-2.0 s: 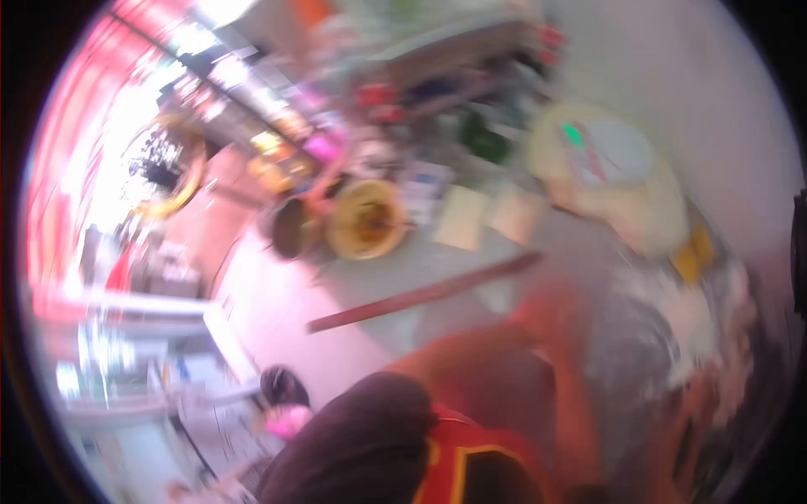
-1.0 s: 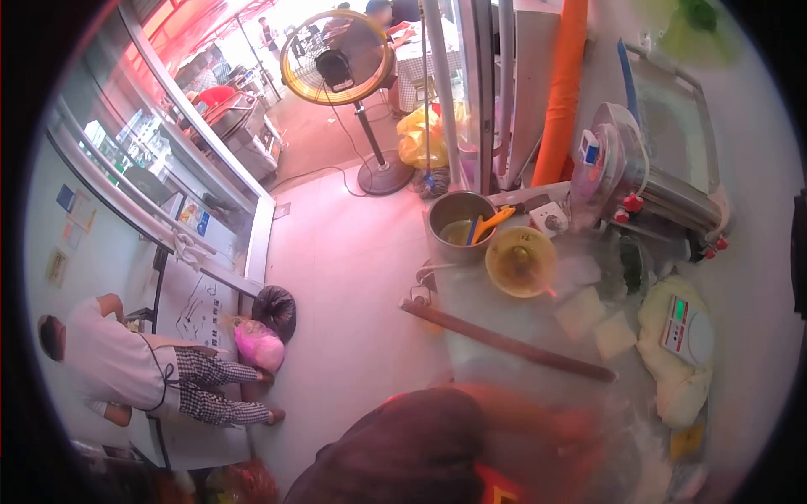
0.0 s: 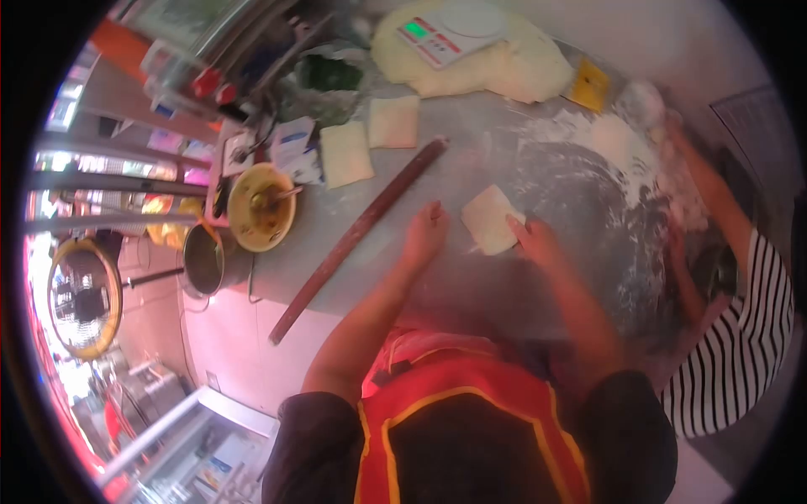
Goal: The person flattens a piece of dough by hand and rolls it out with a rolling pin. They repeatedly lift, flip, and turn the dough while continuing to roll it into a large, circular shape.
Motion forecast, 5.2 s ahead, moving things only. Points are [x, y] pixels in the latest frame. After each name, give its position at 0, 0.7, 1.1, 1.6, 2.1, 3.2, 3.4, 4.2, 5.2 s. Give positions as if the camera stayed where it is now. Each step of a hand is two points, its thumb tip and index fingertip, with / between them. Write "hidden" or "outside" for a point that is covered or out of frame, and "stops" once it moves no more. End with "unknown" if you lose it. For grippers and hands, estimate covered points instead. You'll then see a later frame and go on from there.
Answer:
long brown wooden rolling pin: [353, 236] [353, 236] [353, 236] [353, 236] [353, 236] [353, 236] [353, 236] [377, 243] [468, 190]
flat piece of dough with green flecks: [493, 219] [507, 229] [509, 236] [506, 208] [503, 199] [493, 239] [501, 241] hidden [490, 228]
left hand: [446, 215]/[437, 204] [495, 256]/[507, 231] [498, 225]/[495, 213] [514, 217]/[519, 187] [519, 215]/[518, 182] [492, 231]/[483, 219] [434, 233]/[419, 206] [372, 268]/[357, 255] [426, 146]/[413, 112]
right hand: [508, 219]/[518, 220] [515, 246]/[516, 227] [535, 248]/[523, 245] [556, 227]/[533, 225] [553, 182]/[527, 193] [492, 217]/[504, 203] [481, 248]/[494, 220] [458, 267]/[456, 239] [545, 149]/[559, 126]

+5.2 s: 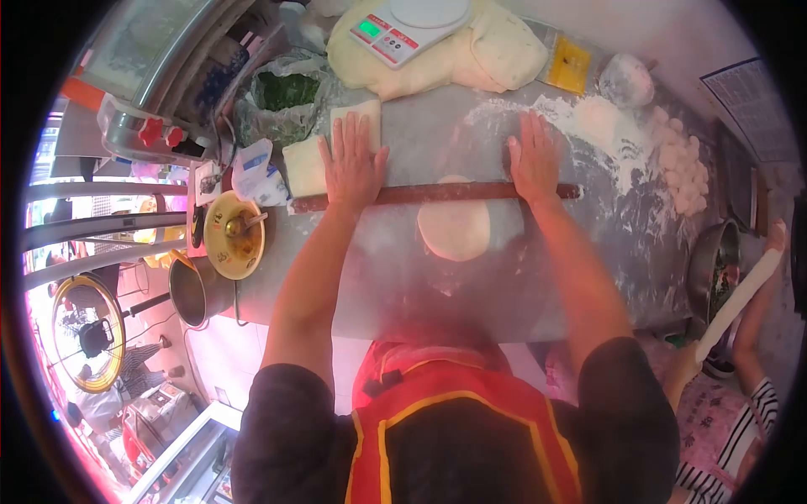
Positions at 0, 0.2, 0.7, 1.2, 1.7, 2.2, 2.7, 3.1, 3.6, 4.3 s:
long brown wooden rolling pin: [435, 193] [435, 261] [437, 253] [433, 258] [431, 257] [430, 257] [423, 251] [422, 234] [422, 311] [437, 273]
flat piece of dough with green flecks: [454, 220] [454, 220] [454, 220] [455, 243] [450, 240] [450, 240] [450, 240] [446, 237] [415, 268] [447, 265]
left hand: [383, 154]/[364, 120] [390, 276]/[368, 240] [386, 268]/[375, 237] [380, 275]/[381, 254] [380, 273]/[380, 253] [380, 274]/[380, 251] [386, 263]/[386, 254] [421, 247]/[418, 244] [414, 310]/[410, 301] [393, 274]/[372, 242]
right hand: [512, 141]/[525, 114] [514, 267]/[530, 236] [510, 246]/[525, 220] [478, 205]/[480, 198] [480, 186]/[479, 183] [482, 193]/[484, 193] [281, 84]/[287, 77] [426, 167]/[430, 154] [407, 234]/[415, 221] [518, 263]/[532, 235]

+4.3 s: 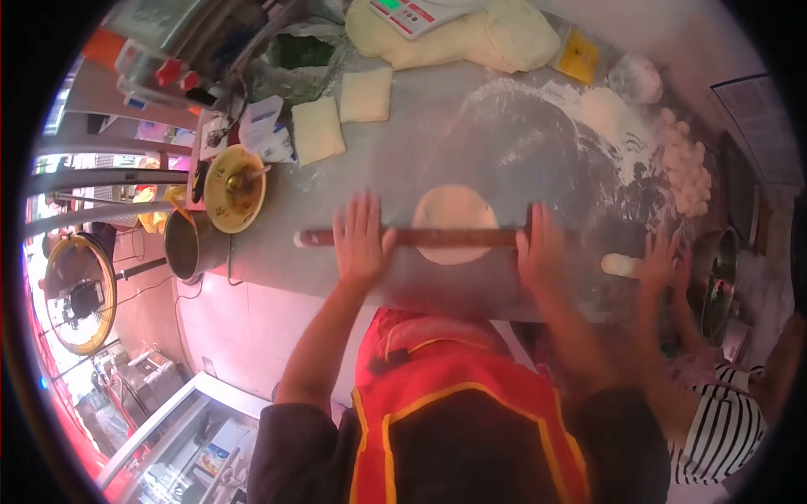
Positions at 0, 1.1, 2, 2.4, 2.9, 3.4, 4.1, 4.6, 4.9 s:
long brown wooden rolling pin: [436, 237] [428, 227] [416, 269] [414, 274] [412, 278] [429, 247] [434, 228] [429, 237] [348, 176]
flat piece of dough with green flecks: [455, 224] [455, 224] [489, 96] [478, 103] [408, 203] [438, 222] [438, 222] [438, 222] [446, 213]
left hand: [391, 233]/[373, 198] [374, 237]/[365, 211] [369, 287]/[364, 274] [373, 289]/[367, 271] [372, 297]/[367, 279] [377, 257]/[365, 224] [368, 213]/[349, 185] [351, 276]/[338, 259] [319, 255]/[303, 244]
right hand: [519, 231]/[535, 204] [503, 229]/[519, 199] [479, 125]/[482, 120] [463, 101]/[478, 74] [427, 175]/[437, 158] [504, 256]/[522, 228] [510, 204]/[523, 177] [514, 230]/[525, 200] [466, 182]/[478, 167]

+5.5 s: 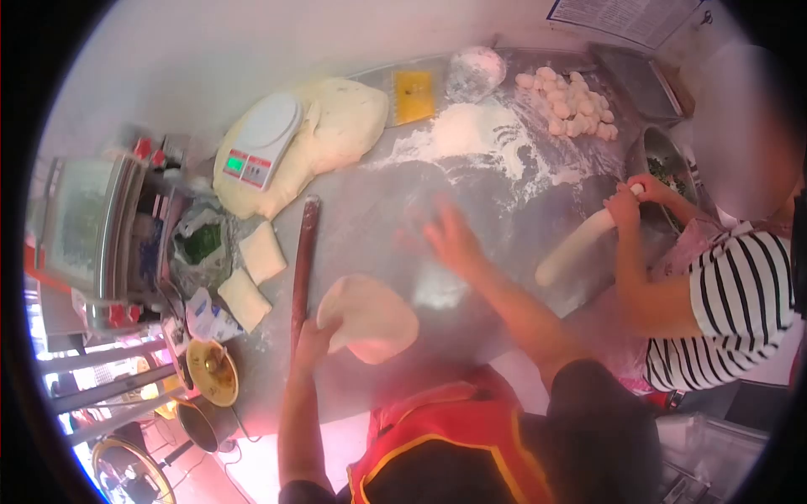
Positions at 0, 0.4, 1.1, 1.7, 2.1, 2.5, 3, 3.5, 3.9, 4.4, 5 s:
long brown wooden rolling pin: [301, 296] [301, 296] [301, 296] [297, 325] [376, 346] [338, 308] [313, 299] [362, 331] [431, 357] [309, 315] [303, 304]
flat piece of dough with green flecks: [367, 319] [349, 323] [409, 219] [414, 292] [406, 271] [406, 271] [406, 271] [406, 271] [406, 271] [406, 271] [387, 271]
left hand: [341, 322]/[338, 314] [317, 321]/[308, 308] [381, 241]/[381, 231] [306, 374]/[281, 366] [355, 393]/[341, 383] [307, 370]/[293, 349] [285, 364]/[267, 343] [339, 391]/[326, 370] [402, 410]/[392, 391] [306, 384]/[284, 367] [295, 369]/[280, 362]
right hand: [426, 229]/[438, 200] [436, 231]/[440, 203] [437, 215]/[434, 208] [401, 290]/[403, 254] [422, 318]/[414, 288] [325, 240]/[315, 214] [290, 229]/[277, 203] [342, 267]/[330, 239] [476, 331]/[462, 305] [272, 257]/[256, 238] [390, 232]/[402, 226]

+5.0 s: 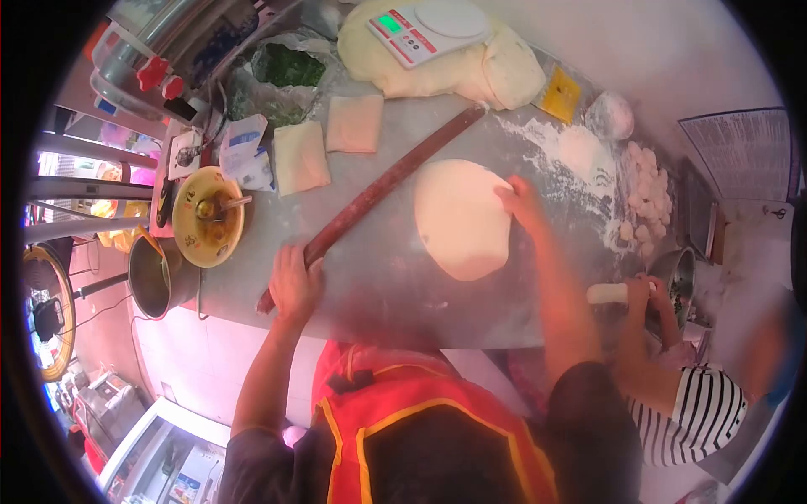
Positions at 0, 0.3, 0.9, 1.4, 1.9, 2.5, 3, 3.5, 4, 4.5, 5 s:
long brown wooden rolling pin: [366, 200] [420, 264] [412, 240] [398, 217] [448, 284] [392, 264] [337, 213] [386, 170] [386, 170] [340, 225] [417, 300]
flat piece of dough with green flecks: [463, 219] [465, 242] [465, 242] [465, 242] [465, 242] [465, 242] [460, 235] [491, 237] [452, 239] [447, 235] [445, 230]
left hand: [318, 264]/[306, 248] [354, 313]/[347, 293] [331, 294]/[329, 264] [322, 271]/[318, 238] [373, 334]/[377, 307] [351, 336]/[341, 314] [363, 250]/[351, 219] [479, 206]/[470, 202] [406, 283]/[421, 271] [307, 277]/[292, 254] [347, 330]/[347, 308]
right hand: [493, 189]/[501, 191] [538, 275]/[545, 265] [443, 177]/[451, 147] [426, 161]/[434, 128] [463, 255]/[469, 223] [396, 215]/[393, 183] [494, 215]/[506, 205] [546, 239]/[546, 232] [483, 299]/[477, 287] [391, 276]/[396, 238] [464, 270]/[474, 238]

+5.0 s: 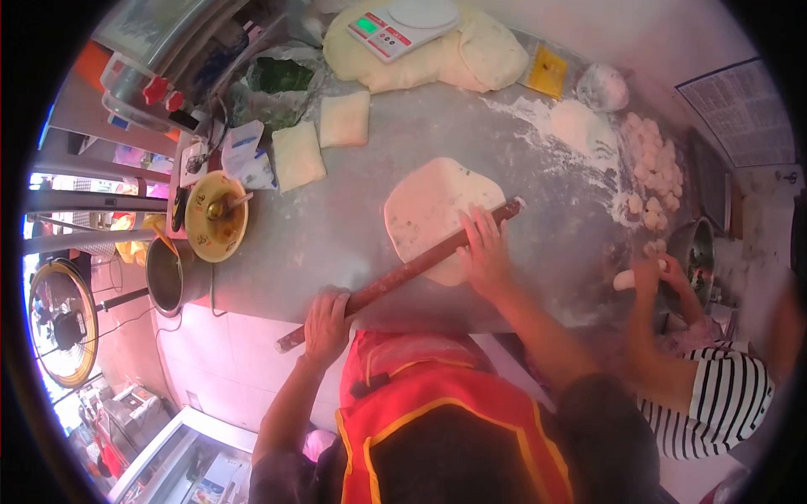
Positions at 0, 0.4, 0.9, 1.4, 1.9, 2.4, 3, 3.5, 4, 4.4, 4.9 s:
long brown wooden rolling pin: [403, 273] [385, 244] [397, 252] [435, 293] [512, 247] [477, 263] [373, 295] [316, 230] [323, 216] stops
flat piece of dough with green flecks: [445, 220] [445, 220] [445, 220] [445, 220] [445, 220] [445, 220] [445, 220] [442, 210] [362, 219] [454, 19] [492, 53]
left hand: [349, 316]/[346, 293] [328, 301]/[328, 274] [341, 313]/[338, 285] [364, 301]/[361, 283] [524, 219]/[529, 189] [488, 223]/[490, 191] [320, 281]/[317, 270] [294, 285]/[284, 266] [370, 198]/[367, 181] [521, 25]/[508, 4] [349, 110]/[337, 102]
right hand: [461, 249]/[467, 215] [442, 205]/[447, 173] [452, 220]/[451, 190] [512, 287]/[518, 266] [513, 343]/[519, 336] [489, 357]/[501, 352] [494, 313]/[505, 293] [484, 228]/[496, 223] [414, 259]/[416, 236] [557, 206]/[564, 190] [465, 191]/[467, 159]

